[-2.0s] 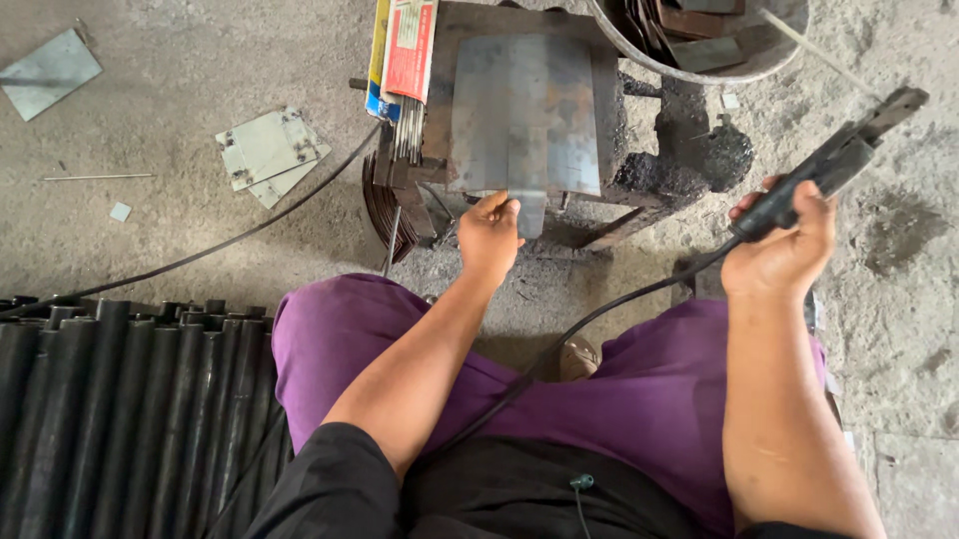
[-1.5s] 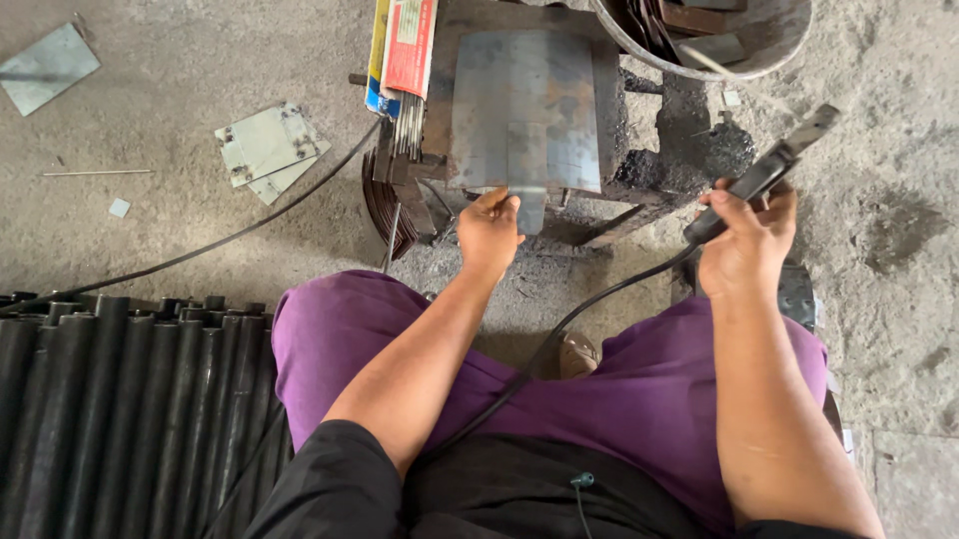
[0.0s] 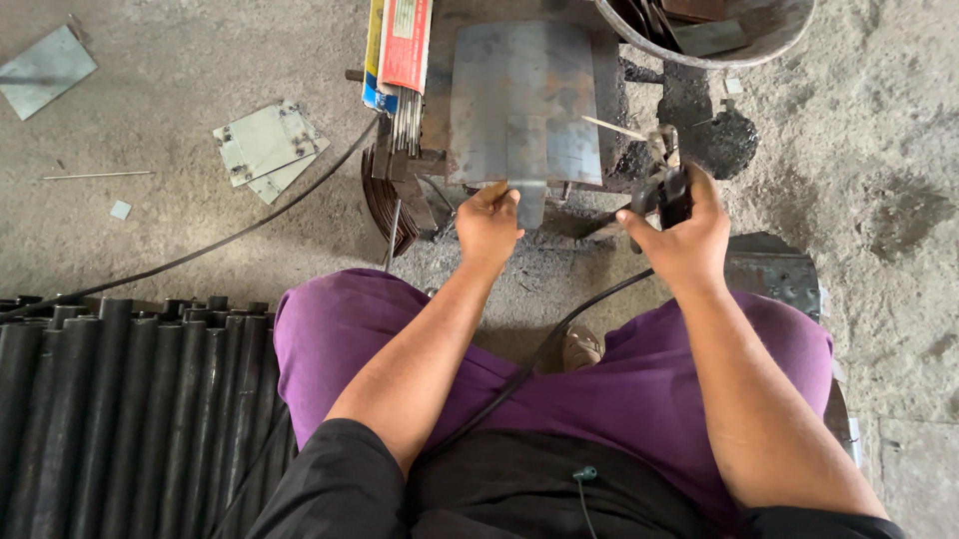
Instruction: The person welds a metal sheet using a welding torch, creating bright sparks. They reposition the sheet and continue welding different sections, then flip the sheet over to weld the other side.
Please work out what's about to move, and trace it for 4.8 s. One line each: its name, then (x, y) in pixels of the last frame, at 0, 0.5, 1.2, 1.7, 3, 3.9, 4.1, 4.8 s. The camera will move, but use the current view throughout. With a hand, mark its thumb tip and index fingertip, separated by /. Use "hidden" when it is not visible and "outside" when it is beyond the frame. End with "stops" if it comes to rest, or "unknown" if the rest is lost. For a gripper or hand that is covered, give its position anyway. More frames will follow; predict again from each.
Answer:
black welding electrode holder with rod: (668, 180) (643, 182) (648, 183) (650, 184) (628, 193) (651, 184) (623, 198) (618, 183)
right hand: (622, 216)/(671, 168) (605, 220)/(654, 165) (604, 220)/(653, 170) (603, 221)/(658, 161) (604, 227)/(642, 165) (609, 218)/(648, 172) (599, 229)/(626, 170) (590, 214)/(634, 154)

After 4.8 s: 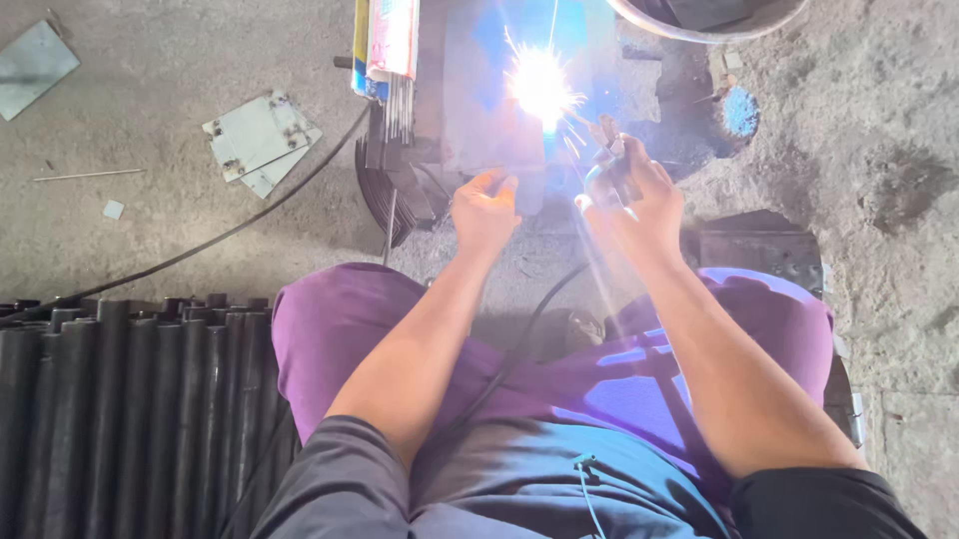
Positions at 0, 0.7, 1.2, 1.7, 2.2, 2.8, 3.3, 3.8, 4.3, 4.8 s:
black welding electrode holder with rod: (611, 165) (611, 162) (620, 159) (621, 164) (622, 165) (619, 167) (659, 162) (700, 156) (514, 254) (462, 248)
left hand: (512, 177)/(509, 169) (512, 180)/(502, 170) (512, 178)/(503, 169) (511, 182)/(505, 168) (513, 180)/(510, 176) (513, 177)/(503, 168) (510, 178)/(501, 169) (515, 179)/(508, 176) (524, 203)/(525, 209) (518, 204)/(531, 214)
right hand: (583, 198)/(627, 134) (589, 189)/(613, 141) (589, 195)/(602, 168) (591, 197)/(609, 150) (590, 197)/(603, 157) (587, 199)/(602, 161) (595, 186)/(620, 148) (680, 158)/(687, 134) (521, 279)/(531, 231) (468, 277)/(469, 232)

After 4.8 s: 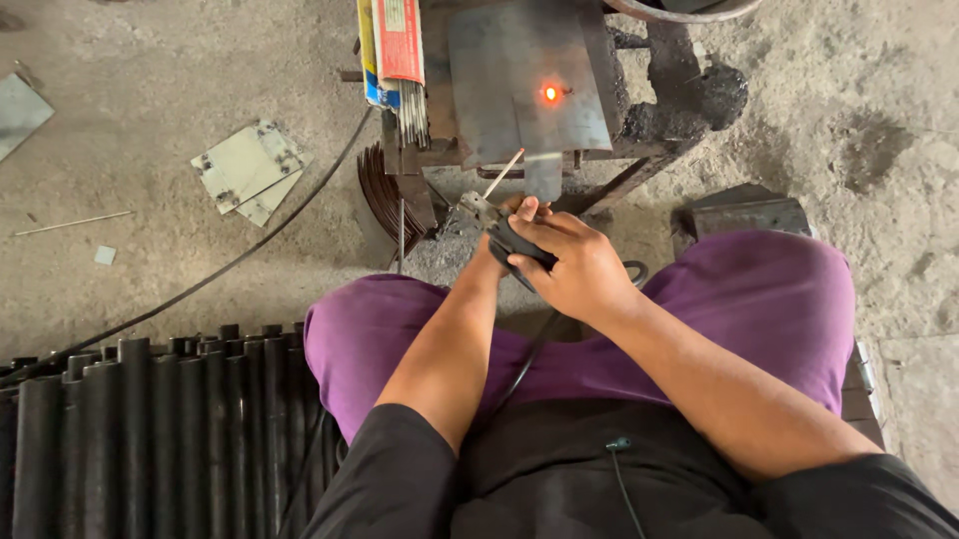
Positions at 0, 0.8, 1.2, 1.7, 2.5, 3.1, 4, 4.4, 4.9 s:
black welding electrode holder with rod: (509, 237) (494, 228) (500, 221) (499, 220) (499, 212) (498, 208) (650, 167) (633, 170) (625, 168)
narrow bent metal strip: (539, 145) (542, 156) hidden hidden hidden hidden (517, 150) (514, 150) (516, 160)
left hand: (533, 199)/(544, 207) (536, 205)/(545, 210) (531, 204)/(537, 210) (535, 194)/(539, 201) (535, 195)/(536, 205) (536, 198)/(534, 209) (537, 204)/(509, 221) stops
right hand: (517, 262)/(515, 221) (502, 258)/(497, 213) (512, 256)/(510, 221) (505, 250)/(504, 218) (502, 245)/(497, 207) (498, 239)/(505, 198) (620, 204)/(659, 154) (598, 205)/(637, 156) (594, 206)/(622, 164)

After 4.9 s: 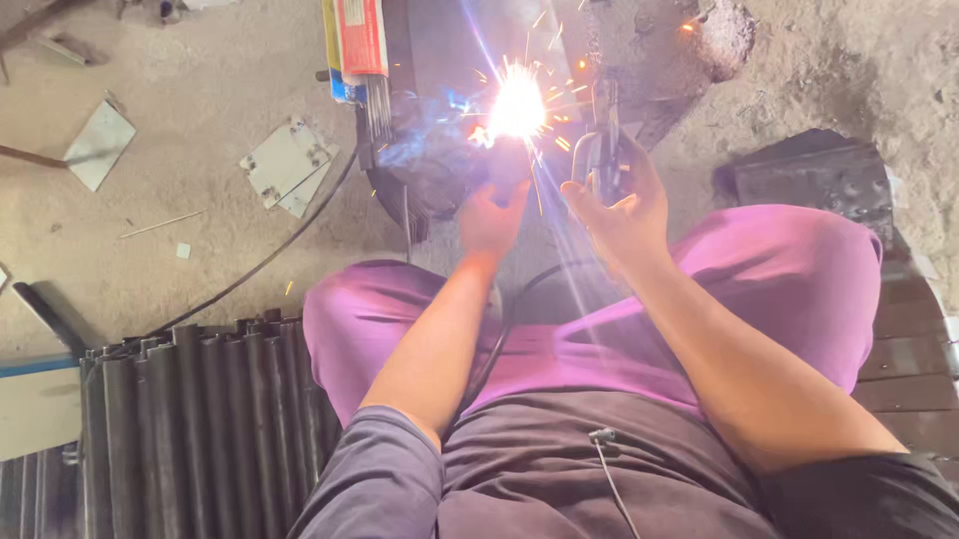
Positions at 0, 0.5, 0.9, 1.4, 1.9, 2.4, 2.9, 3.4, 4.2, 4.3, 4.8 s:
black welding electrode holder with rod: (604, 144) (603, 148) (600, 149) (597, 155) (594, 152) (585, 147) (595, 153) (591, 155) (575, 165) (516, 180) (479, 157)
left hand: (526, 184)/(506, 199) (527, 185)/(506, 195) (526, 185)/(501, 204) (525, 187)/(506, 202) (527, 185)/(505, 186) (528, 182)/(491, 186) (532, 182)/(500, 209) (529, 185)/(500, 206) (560, 266)/(538, 188) (565, 265)/(542, 208) (568, 271)/(556, 246)
right hand: (569, 189)/(603, 138) (567, 189)/(596, 145) (565, 191)/(600, 138) (561, 196)/(604, 136) (557, 203)/(595, 135) (554, 200)/(597, 130) (560, 197)/(614, 124) (555, 202)/(587, 135) (578, 192)/(591, 138) (546, 206)/(544, 166) (504, 190)/(497, 156)

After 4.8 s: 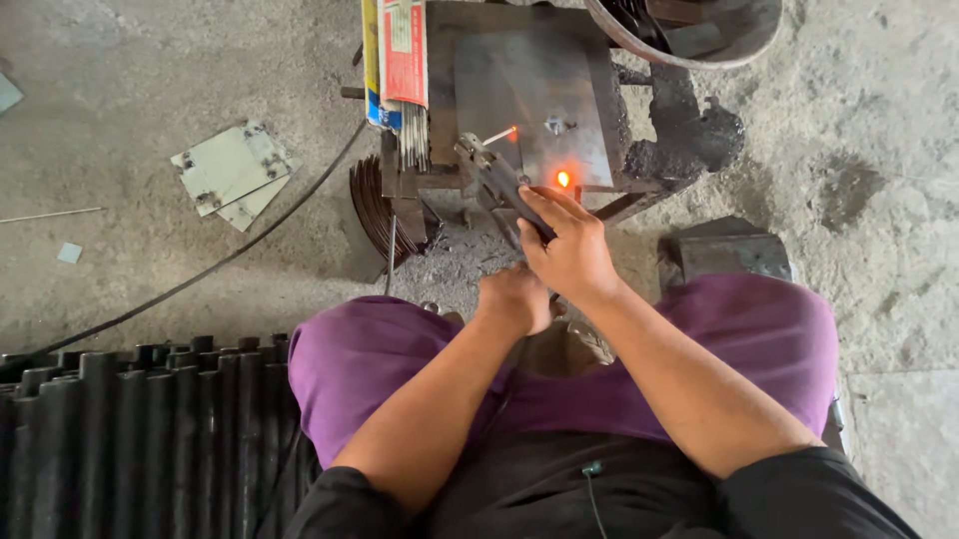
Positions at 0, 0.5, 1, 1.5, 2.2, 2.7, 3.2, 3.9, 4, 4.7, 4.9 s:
left hand: (551, 305)/(537, 279) (543, 301)/(535, 290) (541, 310)/(538, 304) (546, 309)/(543, 305) (551, 304)/(550, 295) (537, 307)/(544, 303) (547, 305)/(546, 299) (541, 309)/(538, 297) (553, 309)/(539, 291) (540, 309)/(541, 296) (551, 304)/(544, 288)

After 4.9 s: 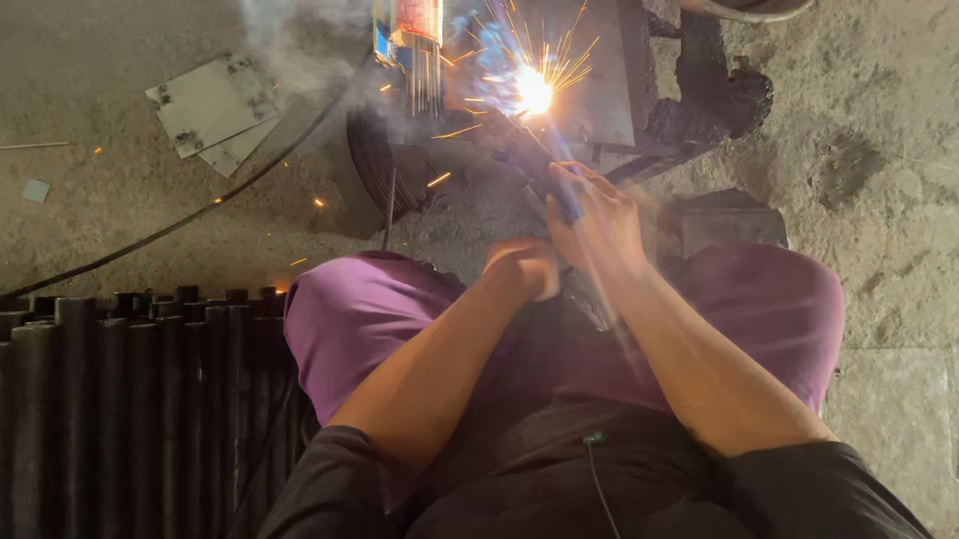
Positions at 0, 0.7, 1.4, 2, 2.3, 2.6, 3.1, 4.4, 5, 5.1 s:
black welding electrode holder with rod: (532, 162) (534, 156) (536, 159) (530, 161) (638, 123) (728, 90) (701, 110) (645, 146) (639, 134) (638, 132)
left hand: (557, 281)/(549, 263) (556, 280)/(544, 274) (545, 272)/(544, 255) (545, 278)/(549, 247) (544, 279)/(546, 207) (542, 275)/(544, 192) (556, 272)/(548, 192) (543, 260)/(545, 179) stops
right hand: (552, 197)/(554, 167) (557, 198)/(559, 166) (557, 198)/(560, 167) (551, 199)/(554, 166) (573, 181)/(581, 153) (727, 125)/(750, 84) (664, 144)/(727, 99) (617, 196)/(661, 138) (623, 182)/(648, 143) (612, 191)/(648, 139)

